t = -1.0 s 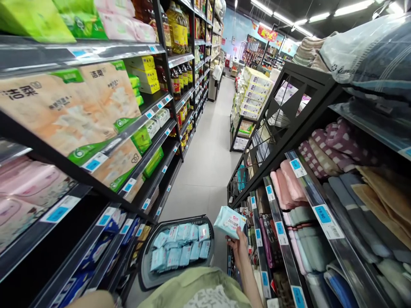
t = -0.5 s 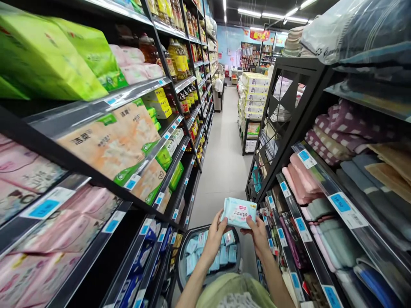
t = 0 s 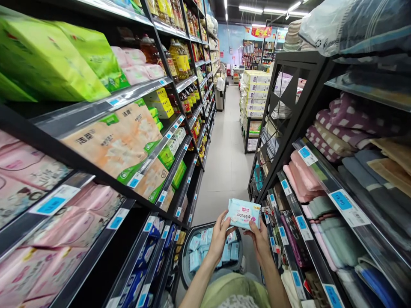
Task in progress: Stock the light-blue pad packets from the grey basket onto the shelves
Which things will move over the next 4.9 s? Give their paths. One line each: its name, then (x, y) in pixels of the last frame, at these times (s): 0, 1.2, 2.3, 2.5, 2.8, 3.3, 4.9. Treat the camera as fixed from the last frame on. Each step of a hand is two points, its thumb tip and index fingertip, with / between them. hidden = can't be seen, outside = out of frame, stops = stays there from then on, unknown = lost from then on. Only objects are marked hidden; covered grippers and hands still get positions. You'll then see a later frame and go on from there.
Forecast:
light-blue pad packet: (244, 214) (217, 219) (113, 282) hidden hidden hidden hidden
left hand: (230, 216)/(229, 210) (220, 223)/(212, 217) (117, 281)/(94, 292) unknown
right hand: (250, 219)/(249, 213) (234, 216)/(237, 214) (214, 267)/(215, 267) (220, 273)/(222, 275) (214, 282)/(216, 284) (219, 278)/(223, 281) (236, 273)/(232, 277)

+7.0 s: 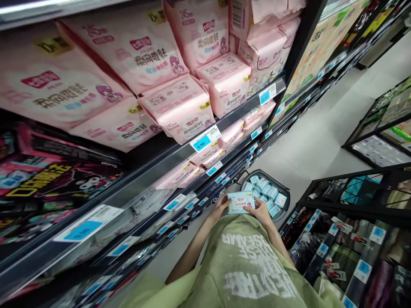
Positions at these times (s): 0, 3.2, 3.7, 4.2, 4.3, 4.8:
light-blue pad packet: hidden (282, 200) (281, 197) (277, 190) (276, 188) (272, 185)
right hand: (244, 207)/(246, 197) (276, 202)/(284, 205) unknown

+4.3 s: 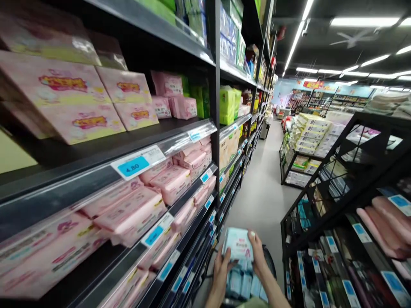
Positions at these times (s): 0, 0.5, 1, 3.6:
light-blue pad packet: (238, 245) (234, 244) (232, 247) (223, 264)
left hand: (230, 247)/(229, 239) (222, 249)/(225, 243) (219, 258)/(218, 242) (216, 255)/(222, 246)
right hand: (249, 233)/(246, 230) (243, 231)/(245, 229) (238, 264)/(241, 239) (219, 283)/(225, 262)

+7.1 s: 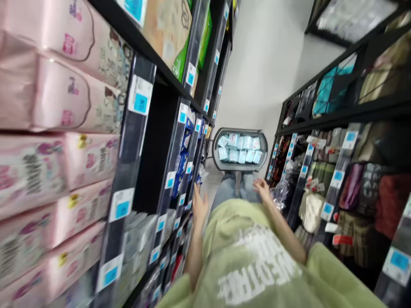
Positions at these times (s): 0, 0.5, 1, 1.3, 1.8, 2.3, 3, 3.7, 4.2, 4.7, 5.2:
light-blue pad packet: hidden (247, 142) (248, 146) (250, 153) (270, 166) (283, 161) (292, 165) (281, 174) (283, 176) (285, 173) (288, 169)

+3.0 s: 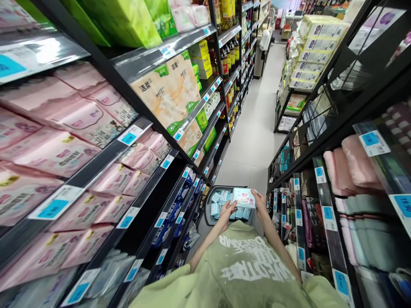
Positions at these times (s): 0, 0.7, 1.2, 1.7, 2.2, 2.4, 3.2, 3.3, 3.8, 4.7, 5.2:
light-blue pad packet: (244, 198) (237, 205) (239, 207) (239, 203) (240, 198) (223, 197) (211, 197) (209, 197) (216, 195) hidden hidden
left hand: (235, 201)/(235, 200) (229, 197)/(230, 196) (231, 198)/(231, 198) (231, 202)/(227, 195) (241, 214)/(230, 190) (226, 210)/(223, 191) (209, 205)/(213, 195) (215, 205)/(207, 195) (209, 210)/(194, 196) unknown
right hand: (250, 191)/(250, 193) (239, 215)/(241, 203) (241, 215)/(243, 205) (240, 212)/(244, 202) (237, 206)/(242, 196) (229, 215)/(232, 196) (220, 220)/(219, 202) (217, 222)/(219, 198) (221, 205)/(222, 195) (251, 206)/(252, 207) (261, 219)/(262, 217)

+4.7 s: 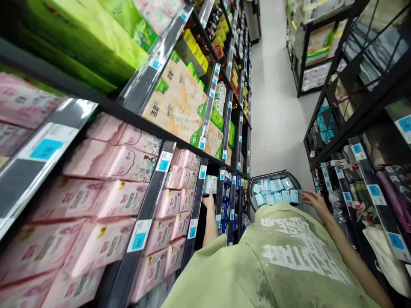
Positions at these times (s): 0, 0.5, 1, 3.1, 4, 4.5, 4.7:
light-blue pad packet: hidden hidden hidden hidden (285, 210) (280, 189) (286, 184)
right hand: (303, 193)/(303, 192) (320, 203)/(320, 201) (314, 212)/(315, 211) unknown

